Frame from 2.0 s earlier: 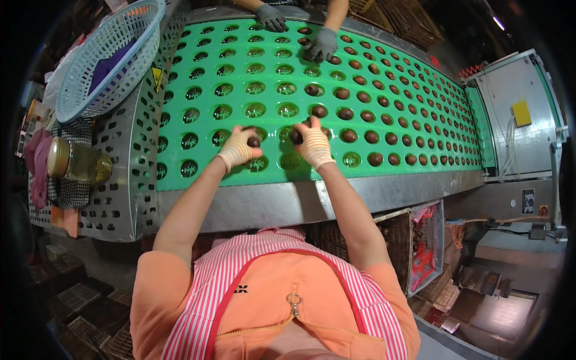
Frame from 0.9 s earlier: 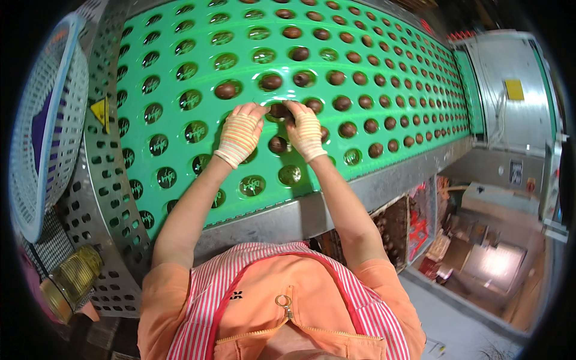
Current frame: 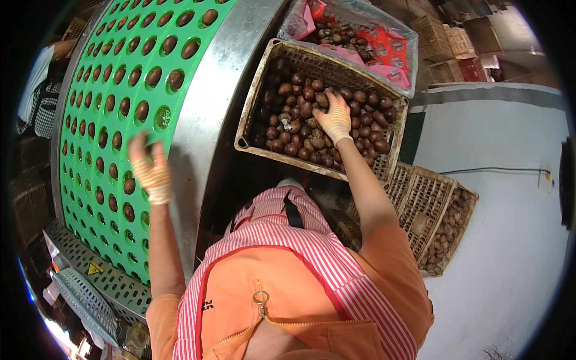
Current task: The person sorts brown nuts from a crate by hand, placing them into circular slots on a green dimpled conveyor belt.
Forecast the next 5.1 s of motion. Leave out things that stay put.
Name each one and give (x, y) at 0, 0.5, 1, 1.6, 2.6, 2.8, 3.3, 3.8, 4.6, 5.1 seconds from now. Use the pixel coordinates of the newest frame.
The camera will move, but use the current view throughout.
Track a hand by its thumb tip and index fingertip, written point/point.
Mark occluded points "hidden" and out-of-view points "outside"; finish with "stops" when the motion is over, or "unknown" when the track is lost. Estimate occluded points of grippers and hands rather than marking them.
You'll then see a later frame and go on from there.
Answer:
handful of brown nuts: hidden hidden (282, 89) (135, 241) (109, 237) hidden hidden hidden hidden hidden
handful of brown nuts: hidden hidden (310, 106) (288, 112) (115, 218) (103, 224) hidden hidden hidden hidden
left hand: (160, 143)/(143, 131) (289, 101)/(285, 82) (297, 101)/(291, 87) (141, 242)/(132, 230) (102, 236)/(103, 234) (105, 229)/(102, 229) (114, 210)/(108, 205) (116, 212)/(109, 205) (126, 215)/(115, 215) (147, 166)/(131, 154)
right hand: (317, 112)/(327, 94) (304, 122)/(303, 103) (306, 125)/(303, 107) (291, 94)/(282, 96) (117, 213)/(107, 218) (106, 213)/(99, 225) (112, 194)/(99, 200) (126, 214)/(116, 221) (161, 219)/(151, 215) (323, 144)/(327, 123)

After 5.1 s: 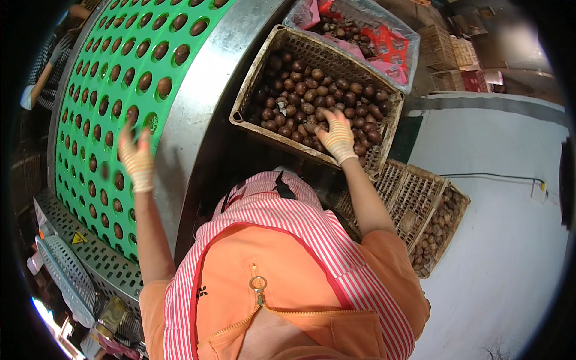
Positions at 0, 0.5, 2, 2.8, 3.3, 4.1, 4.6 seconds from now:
handful of brown nuts: hidden hidden hidden (135, 194) (134, 231) hidden hidden
handful of brown nuts: hidden hidden (348, 111) (152, 131) hidden hidden hidden
left hand: (145, 129)/(131, 117) (275, 121)/(272, 100) (307, 140)/(306, 120) (143, 198)/(130, 190) (134, 226)/(129, 224) (150, 189)/(143, 177) (149, 190)/(139, 184)
right hand: (318, 130)/(324, 111) (318, 136)/(316, 116) (364, 92)/(342, 92) (161, 135)/(149, 131) (167, 107)/(156, 96) (159, 132)/(151, 123) (179, 80)/(176, 67)

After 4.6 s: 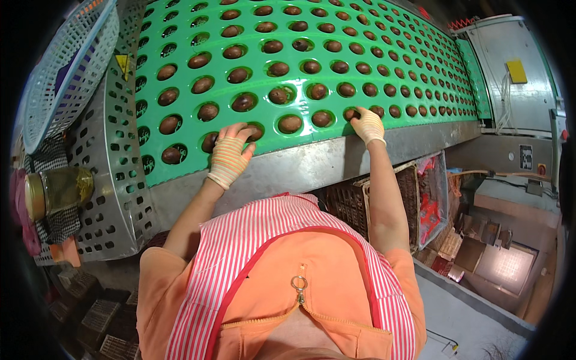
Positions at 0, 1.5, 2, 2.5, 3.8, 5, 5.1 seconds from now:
brown nut with white patches: hidden hidden (377, 202) (349, 189) hidden hidden hidden
left hand: (252, 146)/(254, 132) (231, 52)/(224, 33) (335, 175)/(351, 158) (332, 174)/(344, 155) (332, 172)/(345, 154) (351, 224)/(356, 210) (351, 225)/(357, 211)
right hand: (354, 118)/(358, 107) (330, 199)/(331, 193) (372, 214)/(373, 208) (352, 198)/(348, 187) (429, 216)/(433, 214) (358, 240)/(360, 231) (361, 239)/(362, 229)

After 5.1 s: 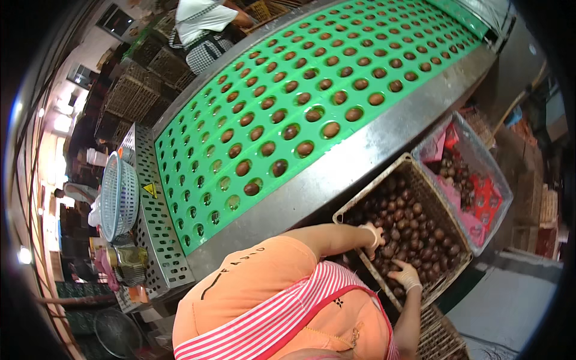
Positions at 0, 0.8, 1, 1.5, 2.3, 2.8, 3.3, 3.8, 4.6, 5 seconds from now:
handful of brown nuts: hidden hidden hidden hidden (255, 165) (253, 146) hidden hidden hidden hidden
handful of brown nuts: hidden hidden (396, 283) (405, 293) (320, 152) (285, 139) (260, 116) hidden hidden hidden
left hand: (370, 261)/(382, 243) (371, 264)/(367, 251) (367, 256)/(367, 247) (369, 262)/(372, 245) (256, 172)/(260, 163) (256, 154)/(250, 141) (245, 136)/(244, 124) (228, 142)/(224, 130) (311, 176)/(318, 159) (379, 224)/(390, 210)
right hand: (389, 274)/(395, 261) (378, 277)/(389, 270) (397, 273)/(396, 268) (432, 287)/(422, 271) (310, 160)/(317, 146) (281, 135)/(272, 128) (269, 119)/(259, 111) (328, 169)/(328, 159) (405, 266)/(415, 249) (397, 256)/(408, 243)

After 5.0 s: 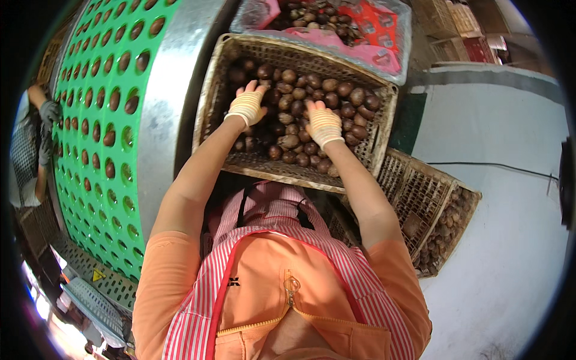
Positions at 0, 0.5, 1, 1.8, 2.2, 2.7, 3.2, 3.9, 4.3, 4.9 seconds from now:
handful of brown nuts: hidden hidden hidden (160, 175) (122, 230) (111, 203) hidden hidden hidden hidden
handful of brown nuts: hidden hidden (348, 102) (320, 122) (111, 190) (107, 174) hidden hidden hidden hidden
left hand: (263, 110)/(264, 88) (252, 106)/(263, 93) (247, 103)/(247, 90) (166, 180)/(171, 163) (122, 228)/(120, 224) (111, 203)/(103, 201) (123, 182)/(107, 176) (106, 177)/(103, 172) (102, 163)/(94, 159) (294, 147)/(290, 120)
right hand: (309, 125)/(311, 104) (307, 149)/(308, 129) (342, 112)/(347, 92) (318, 94)/(311, 94) (117, 207)/(111, 188) (114, 181)/(100, 175) (133, 104)/(125, 94) (175, 140)/(165, 129) (308, 137)/(315, 120) (327, 145)/(327, 126)

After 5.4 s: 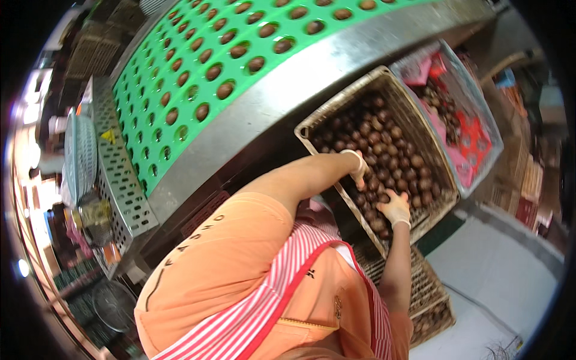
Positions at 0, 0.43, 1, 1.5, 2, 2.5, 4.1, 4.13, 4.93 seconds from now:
brown nut: hidden hidden (343, 143) (187, 138) hidden hidden hidden hidden hidden
handful of brown nuts: hidden (379, 199) (389, 193) (304, 100) (179, 83) (145, 100) hidden hidden hidden
left hand: (360, 192)/(365, 170) (354, 195)/(354, 180) (336, 161)/(350, 138) (178, 138)/(175, 131) (176, 171)/(167, 163) (176, 172)/(167, 163) (170, 88)/(166, 87) (172, 85)/(167, 83) (357, 176)/(369, 164)
right hand: (378, 208)/(387, 190) (373, 205)/(378, 195) (381, 197)/(390, 193) (303, 82)/(304, 79) (177, 94)/(178, 79) (155, 103)/(148, 108) (412, 202)/(419, 195) (413, 206)/(419, 199) (362, 192)/(371, 178)

